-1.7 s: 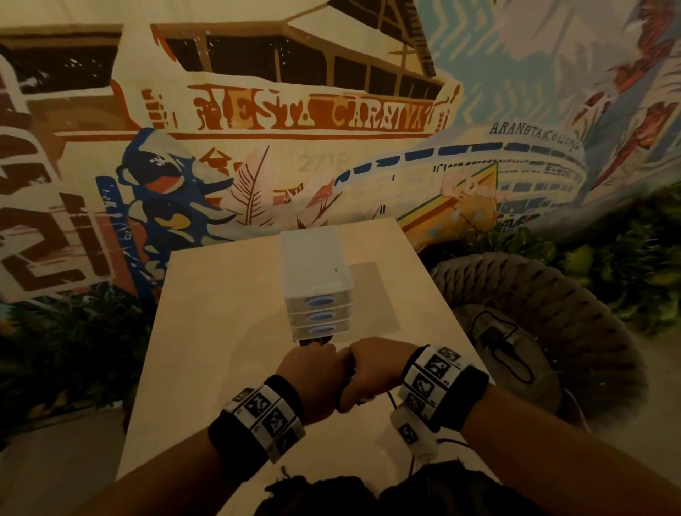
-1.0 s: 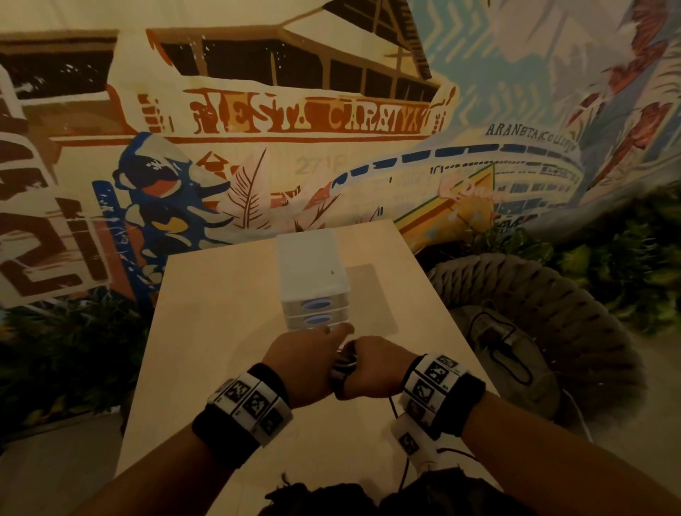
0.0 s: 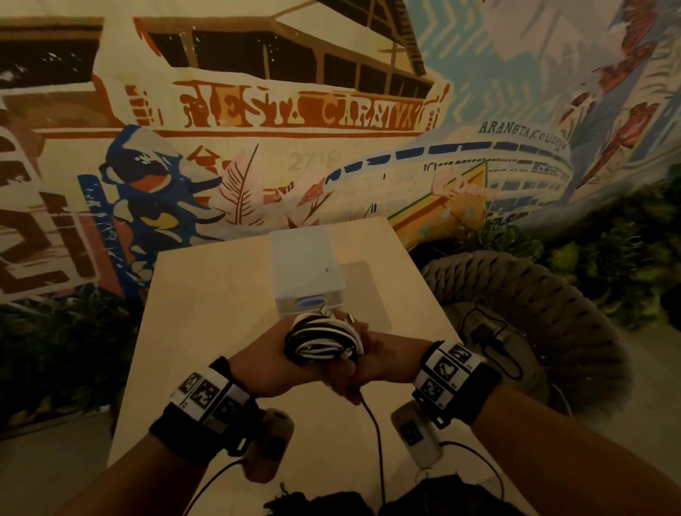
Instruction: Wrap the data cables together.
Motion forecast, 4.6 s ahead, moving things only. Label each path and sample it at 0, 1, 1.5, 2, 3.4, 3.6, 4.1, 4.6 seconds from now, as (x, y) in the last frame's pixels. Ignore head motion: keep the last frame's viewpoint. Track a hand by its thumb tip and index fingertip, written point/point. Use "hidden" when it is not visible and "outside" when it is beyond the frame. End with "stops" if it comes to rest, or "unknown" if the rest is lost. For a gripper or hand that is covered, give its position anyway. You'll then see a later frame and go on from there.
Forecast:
bundle of black and white data cables: (323, 339) (346, 368) (340, 362) (329, 344) (320, 348) (333, 369) (333, 363) (328, 365)
left hand: (348, 359)/(355, 337) (334, 361)/(341, 349) (336, 364)/(334, 356) (331, 361)/(345, 291) (326, 359)/(329, 340) (317, 368)/(319, 359) (328, 378)/(319, 377) (311, 386)/(310, 372)
right hand: (328, 383)/(317, 379) (351, 340)/(344, 368) (323, 399)/(331, 386) (332, 372)/(331, 362) (322, 299)/(316, 363) (309, 356)/(318, 370) (328, 390)/(329, 392) (322, 392)/(325, 388)

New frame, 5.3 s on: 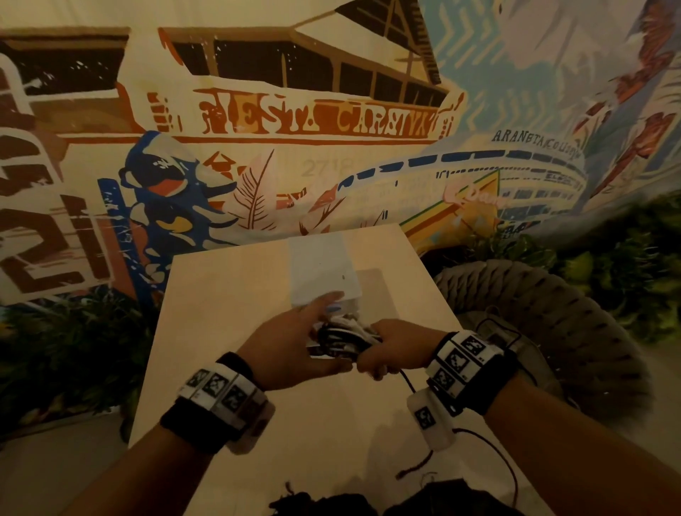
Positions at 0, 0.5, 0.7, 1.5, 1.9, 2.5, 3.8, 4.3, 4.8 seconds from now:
bundle of black and white data cables: (343, 338) (332, 334) (332, 336) (353, 353) (338, 347) (337, 343) (337, 344) (330, 344) (316, 357)
left hand: (352, 368)/(347, 293) (367, 367)/(380, 327) (362, 365)/(375, 333) (359, 367)/(355, 350) (353, 367)/(359, 344) (359, 355)/(358, 337) (362, 328)/(361, 334) (353, 373)/(359, 344) (343, 372)/(343, 342)
right hand: (355, 366)/(365, 373) (339, 380)/(317, 345) (338, 373)/(322, 360) (366, 373)/(357, 384) (363, 348)/(356, 338) (360, 322)/(367, 320) (359, 350)/(351, 356) (349, 338)/(363, 329) (343, 348)/(346, 344)

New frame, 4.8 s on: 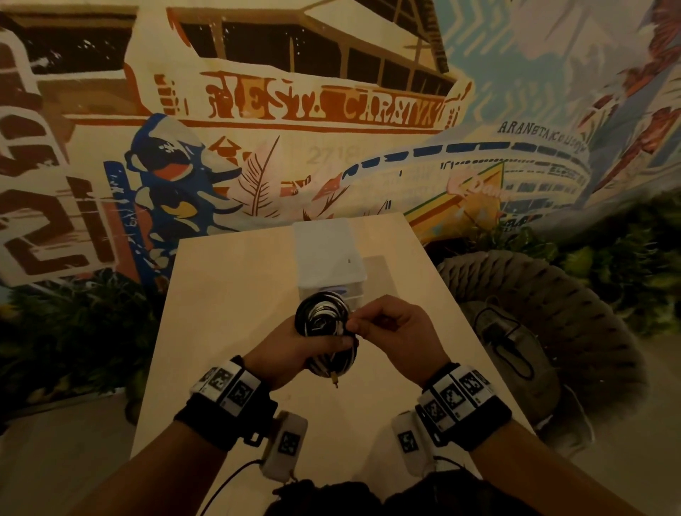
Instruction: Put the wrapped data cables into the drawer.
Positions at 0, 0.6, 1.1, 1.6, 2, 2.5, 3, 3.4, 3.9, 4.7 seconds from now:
bundle of black and white data cables: (326, 332) (293, 274) (318, 265) (324, 268) (324, 267) (346, 313) (349, 340) (350, 346) (345, 348) (350, 353)
clear plastic drawer with blue handle: hidden (331, 320) (331, 320) (329, 324) (338, 345) (342, 360) (352, 358) stops
left hand: (351, 346)/(351, 319) (300, 282)/(296, 267) (319, 266)/(319, 251) (321, 270)/(325, 253) (321, 273)/(323, 251) (336, 314)/(343, 295) (340, 334)/(340, 326) (361, 350)/(340, 315) (337, 335)/(339, 319) (359, 366)/(343, 334)
right hand: (352, 324)/(355, 320) (364, 368)/(359, 375) (342, 328)/(329, 326) (338, 324)/(333, 318) (352, 366)/(344, 360) (355, 383)/(345, 378) stops

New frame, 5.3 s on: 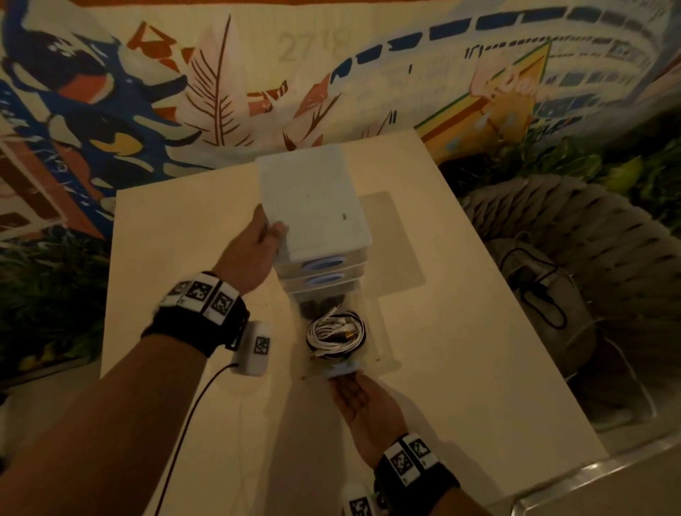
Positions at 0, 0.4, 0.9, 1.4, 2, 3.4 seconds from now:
bundle of black and white data cables: (335, 334) (335, 334) (335, 334) (321, 302) (320, 303) hidden
clear plastic drawer with blue handle: (339, 343) (331, 315) (329, 314) (314, 316) (315, 316) (327, 292)
right hand: (356, 372)/(342, 367) (345, 338)/(333, 334) (337, 342)/(325, 354) (325, 326)/(321, 291) (324, 325)/(321, 293) (334, 291)/(326, 284)

